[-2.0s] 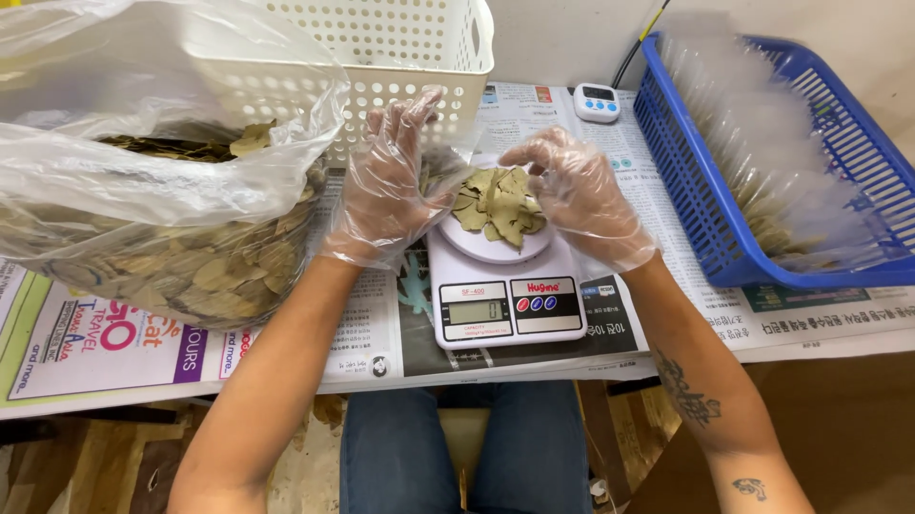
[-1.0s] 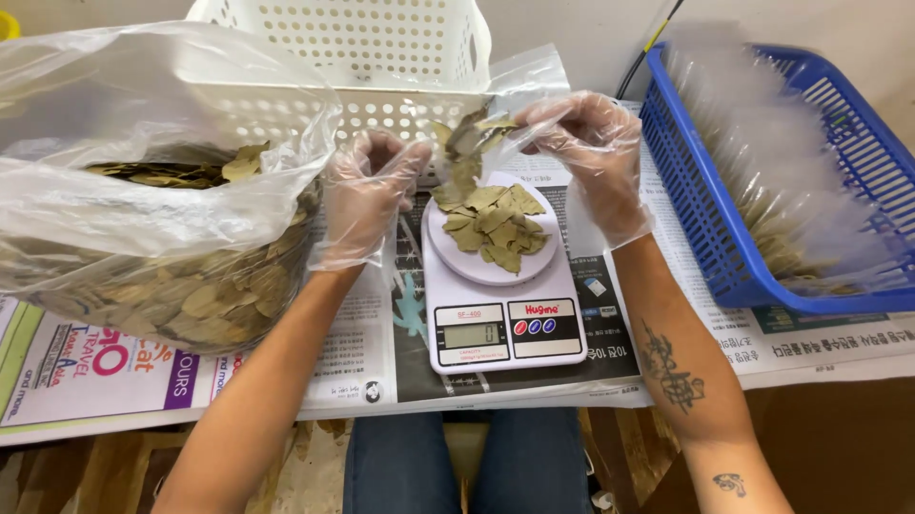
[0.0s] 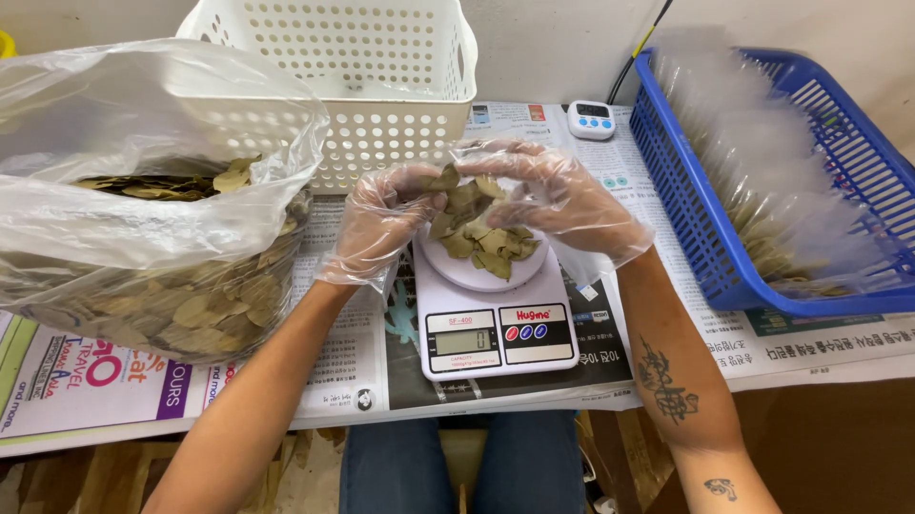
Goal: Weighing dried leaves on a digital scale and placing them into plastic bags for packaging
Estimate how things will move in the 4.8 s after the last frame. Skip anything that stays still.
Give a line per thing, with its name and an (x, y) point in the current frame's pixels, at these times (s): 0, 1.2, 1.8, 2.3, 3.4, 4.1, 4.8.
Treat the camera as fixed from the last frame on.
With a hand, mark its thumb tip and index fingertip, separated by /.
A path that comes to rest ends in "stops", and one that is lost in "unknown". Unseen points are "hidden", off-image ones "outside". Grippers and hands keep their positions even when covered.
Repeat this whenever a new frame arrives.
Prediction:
small clear bag of dried leaves: (466, 197) (466, 171) (463, 171) (470, 166) (460, 168) (458, 173) (466, 182)
left hand: (460, 191)/(452, 175) (457, 200)/(437, 171) (467, 201)/(449, 175) (461, 201)/(454, 183) (468, 197)/(454, 171) (438, 171)/(426, 158) (433, 175)/(415, 162)
right hand: (476, 213)/(458, 169) (505, 161)/(507, 156) (467, 173)/(481, 150) (483, 165)/(505, 153) (484, 153)/(489, 156) (489, 174)/(494, 161) (503, 160)/(518, 131)

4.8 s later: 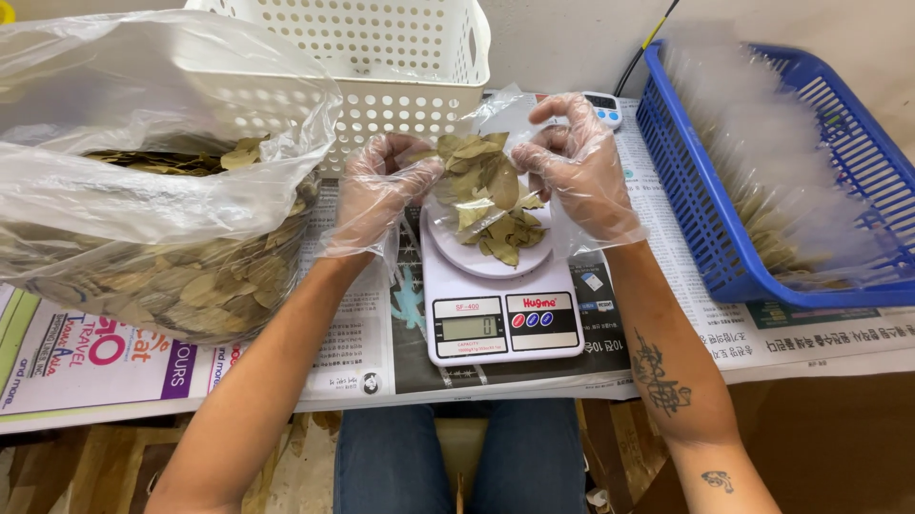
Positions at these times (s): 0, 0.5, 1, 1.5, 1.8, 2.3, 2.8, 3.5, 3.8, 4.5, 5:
small clear bag of dried leaves: (476, 171) (477, 128) (477, 146) (478, 163) (476, 159) (835, 128) outside (781, 81) (779, 82) (850, 60) (729, 73)
small bunch of clear leaf packets: (825, 247) (825, 247) (825, 247) (825, 247) (825, 247) (825, 247) (825, 247) (825, 247) (825, 247) (825, 247) (783, 258)
left hand: (443, 163)/(425, 150) (457, 157)/(436, 144) (469, 169)/(453, 147) (477, 169)/(462, 149) (455, 148)/(448, 141) (852, 119)/(815, 131) outside (779, 32)/(785, 48) (779, 24)/(786, 40) outside outside
right hand: (515, 149)/(531, 120) (483, 156)/(493, 146) (471, 169)/(491, 128) (460, 174)/(472, 148) (485, 156)/(499, 141) (846, 161)/(847, 139) outside (821, 90)/(808, 68) (827, 80)/(823, 61) (883, 299)/(876, 181) (788, 281)/(792, 187)

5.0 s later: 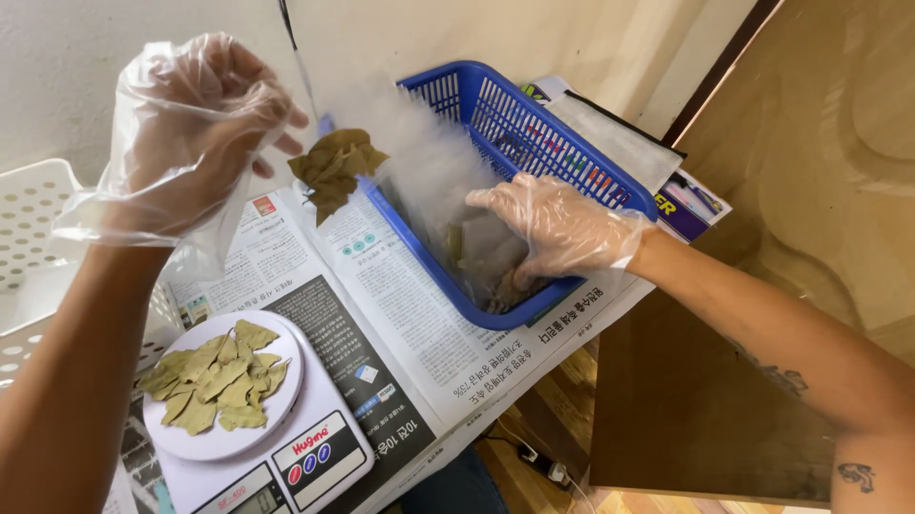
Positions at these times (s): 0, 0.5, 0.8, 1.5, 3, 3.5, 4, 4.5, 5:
small clear bag of dried leaves: (336, 160) (337, 191) (333, 200) (446, 242) (477, 247) (479, 242) stops
small bunch of clear leaf packets: (497, 271) (499, 279) (497, 268) (533, 234) (472, 83) (473, 96) (504, 103) (478, 120) (463, 109)
left hand: (286, 89)/(273, 98) (295, 126)/(291, 138) (300, 134)/(288, 145) (414, 188)/(422, 185) (471, 204)/(477, 159) (485, 228)/(504, 191) (424, 88)/(450, 74) (461, 106)/(442, 47) (432, 80)/(420, 85)
right hand: (518, 283)/(471, 210) (494, 295)/(433, 176) (522, 285)/(479, 237) (521, 184)/(478, 185) (468, 36)/(446, 38) (472, 64)/(449, 70) (506, 58)/(490, 70) (461, 94)/(452, 87) (465, 137)/(488, 126)

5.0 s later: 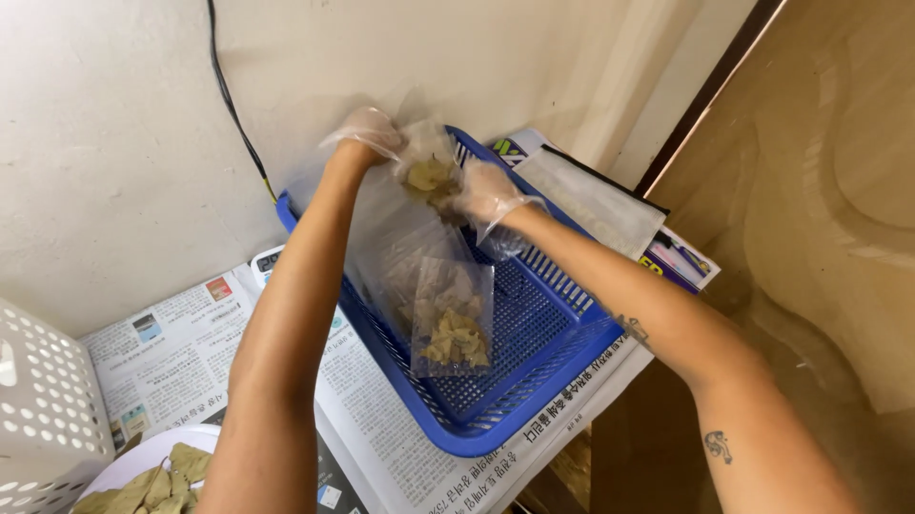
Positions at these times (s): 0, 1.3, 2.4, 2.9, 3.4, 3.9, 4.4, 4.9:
small bunch of clear leaf packets: (432, 174) (450, 186) hidden hidden (463, 264) (459, 232) (471, 193) (457, 187)
left hand: (398, 144)/(387, 147) (447, 197)/(421, 134) unknown
right hand: (434, 206)/(459, 192) (444, 206)/(453, 225) (509, 353)/(508, 330) (495, 374)/(492, 359) (524, 302)/(531, 302) (470, 251)/(482, 260) (479, 206)/(495, 233) (472, 209)/(481, 220)

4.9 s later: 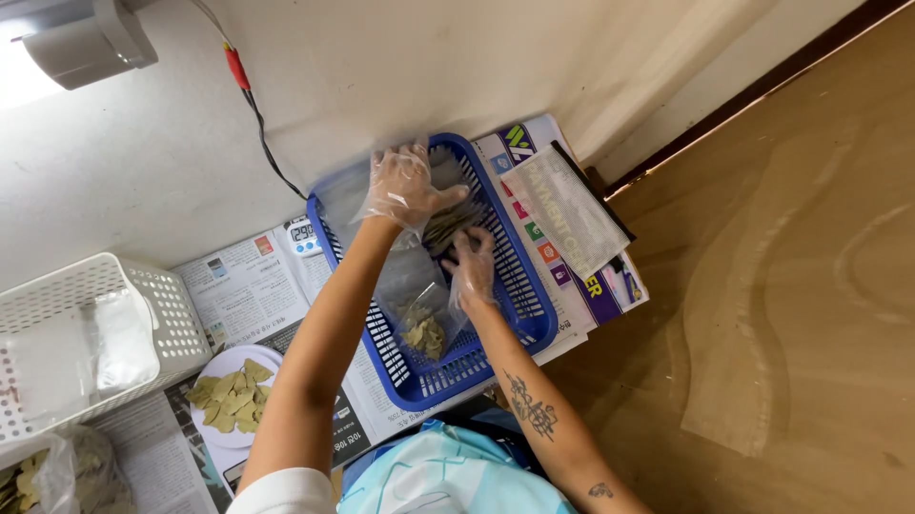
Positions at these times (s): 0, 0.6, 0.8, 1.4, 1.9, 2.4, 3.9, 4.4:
small bunch of clear leaf packets: (450, 214) (440, 191) (442, 174) (451, 177) (414, 214) stops
thick stack of clear leaf packets: (406, 288) (406, 288) (406, 288) (406, 288) (406, 288) (406, 288) (424, 321) (456, 299)
left hand: (468, 193)/(418, 153) (447, 192)/(432, 174) (439, 154)/(425, 163) (459, 199)/(442, 130) (368, 284)/(357, 252) (412, 335)/(358, 268) (421, 300)/(405, 275) (400, 245)/(387, 239)
right hand: (459, 232)/(468, 230) (440, 211)/(456, 216) (431, 201)/(451, 208) (478, 277)/(480, 249) (452, 321)/(453, 309) (413, 306)/(407, 268) (413, 313)/(402, 285) (467, 286)/(460, 277)

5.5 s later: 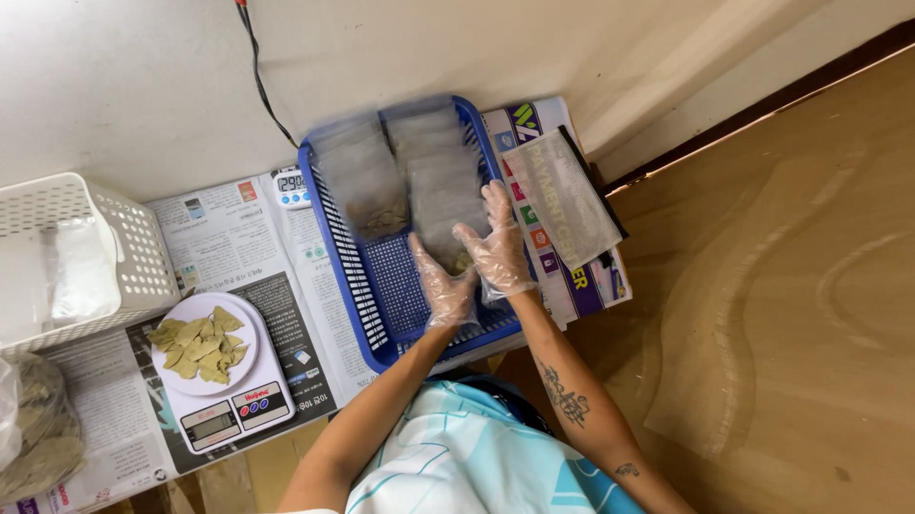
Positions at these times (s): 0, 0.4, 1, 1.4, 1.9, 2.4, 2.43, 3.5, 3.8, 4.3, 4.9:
left hand: (482, 267)/(412, 229) (478, 280)/(410, 237) (466, 245)/(407, 219) (461, 270)/(410, 229) (458, 243)/(405, 213) (437, 220)/(406, 193) (436, 215)/(406, 187) (492, 165)/(467, 119) (482, 170)/(462, 121) (449, 256)/(408, 236) (474, 255)/(418, 224)
right hand: (455, 230)/(494, 180) (474, 235)/(497, 186) (476, 269)/(496, 258) (485, 267)/(506, 251) (472, 245)/(475, 251) (473, 241)/(476, 259) (473, 242)/(475, 258) (474, 213)/(479, 220) (485, 205)/(485, 216) (472, 225)/(485, 239) (404, 163)/(419, 103)

